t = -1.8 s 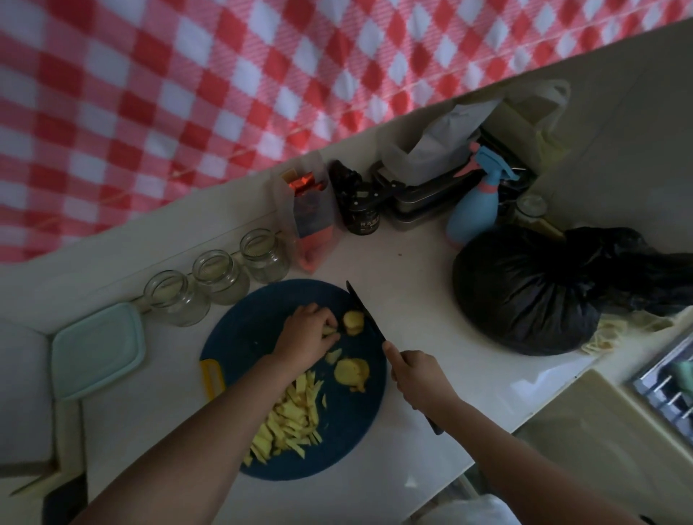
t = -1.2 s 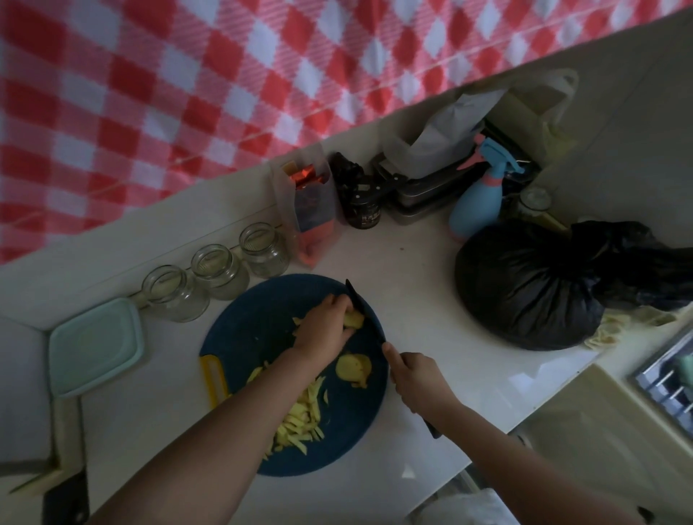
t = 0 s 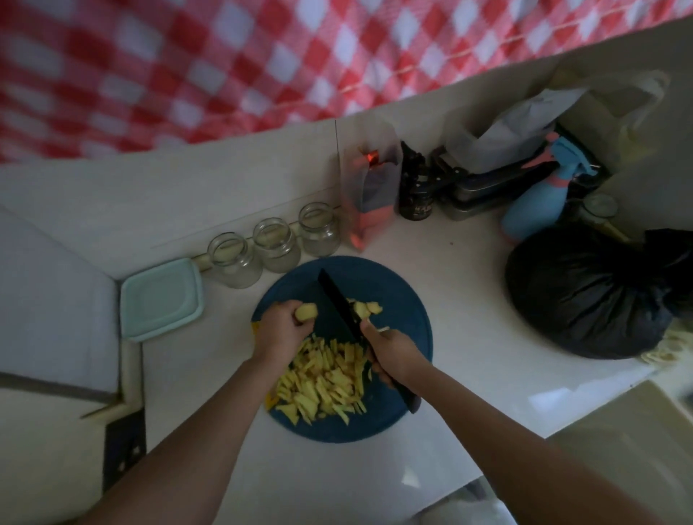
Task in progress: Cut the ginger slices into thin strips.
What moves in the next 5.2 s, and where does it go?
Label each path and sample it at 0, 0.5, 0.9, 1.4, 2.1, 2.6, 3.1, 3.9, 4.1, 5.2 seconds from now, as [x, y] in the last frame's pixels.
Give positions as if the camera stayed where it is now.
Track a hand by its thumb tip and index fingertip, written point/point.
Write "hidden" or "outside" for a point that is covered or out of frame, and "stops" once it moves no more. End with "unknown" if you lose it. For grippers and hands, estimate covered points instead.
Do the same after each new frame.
black kitchen knife: [364, 333] [368, 326] [359, 330] [361, 329] [359, 326] [365, 330] [366, 330] [362, 317] [363, 313] [352, 323]
small stack of ginger slices: [305, 312] [323, 310] [325, 316] stops
left hand: [313, 321]/[308, 314] [335, 314]/[315, 292] [330, 315]/[315, 305] [334, 316]/[324, 316] [330, 315]/[320, 311] stops
right hand: [363, 318]/[373, 357] [366, 313]/[379, 349] [352, 320]/[368, 353] [357, 320]/[375, 354] [355, 317]/[370, 348] [360, 319]/[377, 351] [361, 321]/[381, 352] [358, 304]/[378, 334] [359, 298]/[377, 329] [349, 315]/[366, 340]

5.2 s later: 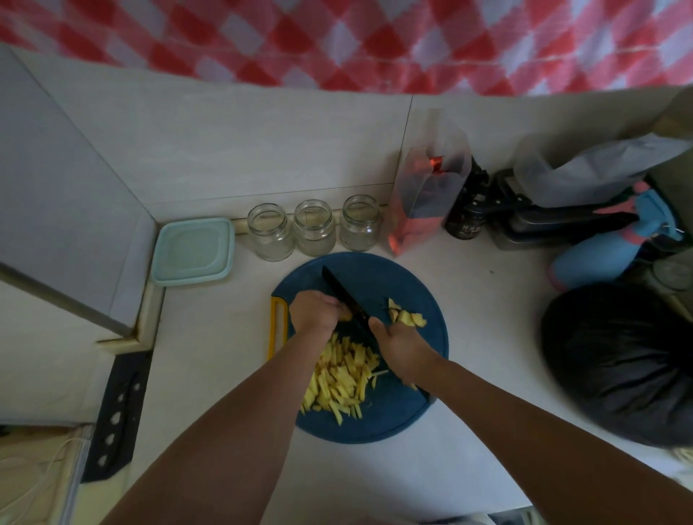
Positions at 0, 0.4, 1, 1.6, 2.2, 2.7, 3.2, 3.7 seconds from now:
left hand: [352, 309]/[342, 304] [345, 311]/[336, 303] [349, 310]/[341, 308] [347, 310]/[339, 309] [344, 309]/[335, 312] [341, 312]/[337, 308] [339, 314]/[335, 311] [345, 313]/[336, 316]

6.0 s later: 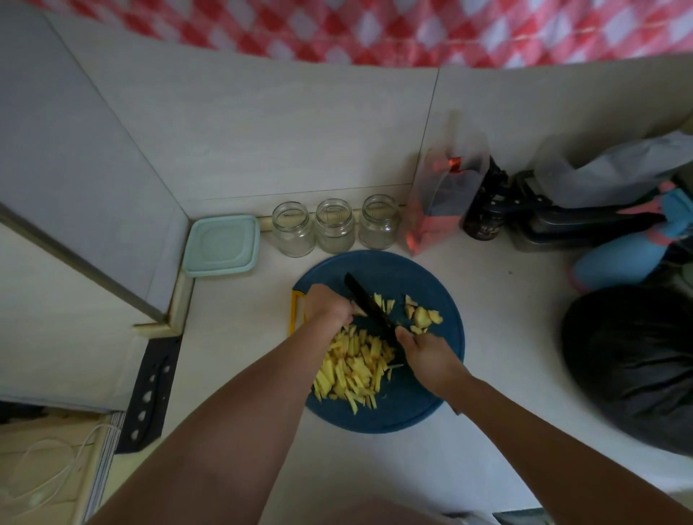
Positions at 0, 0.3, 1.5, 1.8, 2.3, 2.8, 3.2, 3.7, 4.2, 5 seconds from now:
black kitchen knife: [396, 337] [387, 330] [399, 336] [389, 329] [391, 330] [382, 324] [405, 338] [398, 336] [399, 335] [390, 330]
right hand: [398, 324]/[405, 360] [388, 318]/[405, 353] [397, 324]/[406, 356] [387, 318]/[406, 350] [388, 319]/[411, 351] [383, 314]/[401, 341] [402, 326]/[417, 354] [392, 324]/[413, 362] [394, 320]/[417, 359] [385, 315]/[403, 343]

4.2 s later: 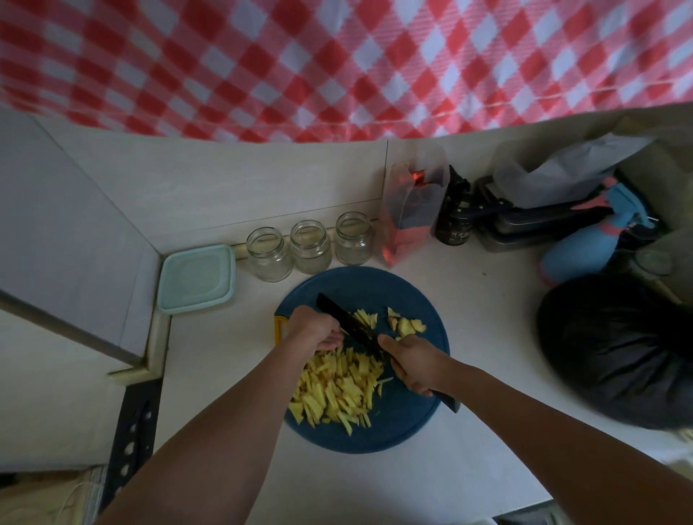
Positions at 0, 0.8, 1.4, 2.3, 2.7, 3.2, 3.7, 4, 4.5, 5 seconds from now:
black kitchen knife: [382, 347] [373, 344] [392, 352] [424, 350] [455, 343] [457, 348] [470, 359] [466, 359] [469, 351] [476, 369]
small stack of ginger slices: [364, 320] [362, 321] [362, 320] [360, 324] [371, 320] [366, 352] [369, 366] [370, 367] hidden hidden
left hand: [339, 328]/[340, 333] [339, 330]/[341, 332] [340, 331]/[341, 335] [351, 337]/[344, 340] [386, 328]/[380, 312] [367, 341]/[368, 349] [363, 382]/[366, 369] [362, 366]/[362, 363] [401, 345]/[404, 344] [406, 376]/[422, 368]
right hand: [376, 334]/[403, 370] [367, 329]/[387, 356] [390, 342]/[408, 372] [416, 330]/[439, 371] [452, 326]/[461, 366] [455, 333]/[463, 374] [469, 344]/[475, 385] [466, 345]/[472, 387] [470, 336]/[472, 378] [475, 354]/[477, 396]

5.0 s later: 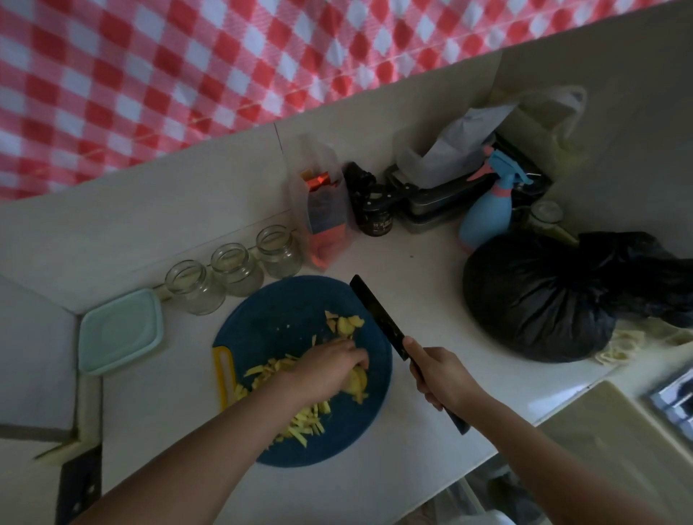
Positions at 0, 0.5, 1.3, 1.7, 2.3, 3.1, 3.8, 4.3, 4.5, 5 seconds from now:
large stack of ginger slices: [355, 380] [376, 361] [364, 348] [367, 356] stops
bunch of small ginger scraps: [343, 324] [343, 324] [343, 324] [343, 324] [355, 322] [322, 318] [315, 324] [315, 324] [317, 319] [312, 320]
left hand: [350, 374]/[365, 361] [387, 364]/[367, 348] [370, 350]/[358, 333] [368, 363]/[369, 341] [363, 327]/[361, 303] [324, 320]/[321, 310] [376, 359]/[369, 338] [369, 364]/[353, 332] [362, 362]/[335, 320] [375, 359]/[374, 336]

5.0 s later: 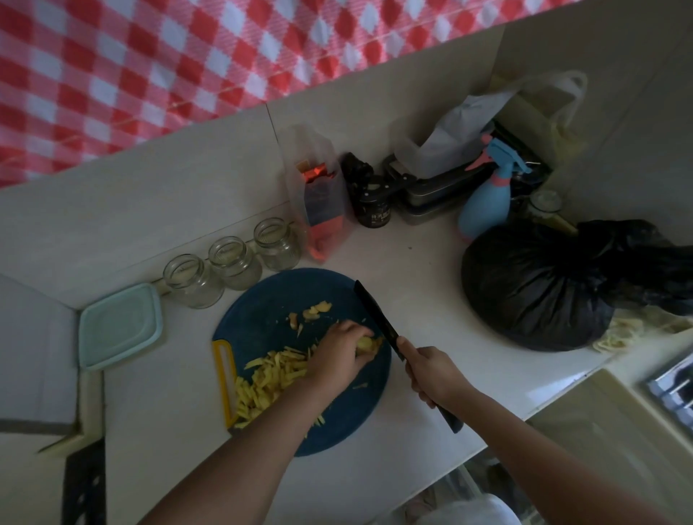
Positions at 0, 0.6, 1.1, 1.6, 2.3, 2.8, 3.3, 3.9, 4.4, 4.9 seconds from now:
black kitchen knife: [403, 351] [396, 358] [382, 365] [389, 355] [376, 365] [374, 360] [380, 350] [385, 359] [382, 354] [381, 364]
left hand: [373, 350]/[372, 327] [361, 352]/[360, 335] [360, 353]/[360, 347] [360, 354]/[358, 325] [353, 353]/[353, 350] [352, 353]/[354, 346] [355, 352]/[361, 337] [351, 358]/[361, 338] [356, 350]/[361, 331] [355, 351]/[358, 339]
right hand: [398, 337]/[408, 374] [390, 344]/[402, 384] [378, 359]/[386, 392] [389, 340]/[388, 381] [371, 360]/[380, 393] [370, 358]/[379, 390] [377, 337]/[374, 374] [383, 346]/[386, 385] [383, 337]/[379, 373] [380, 356]/[389, 398]

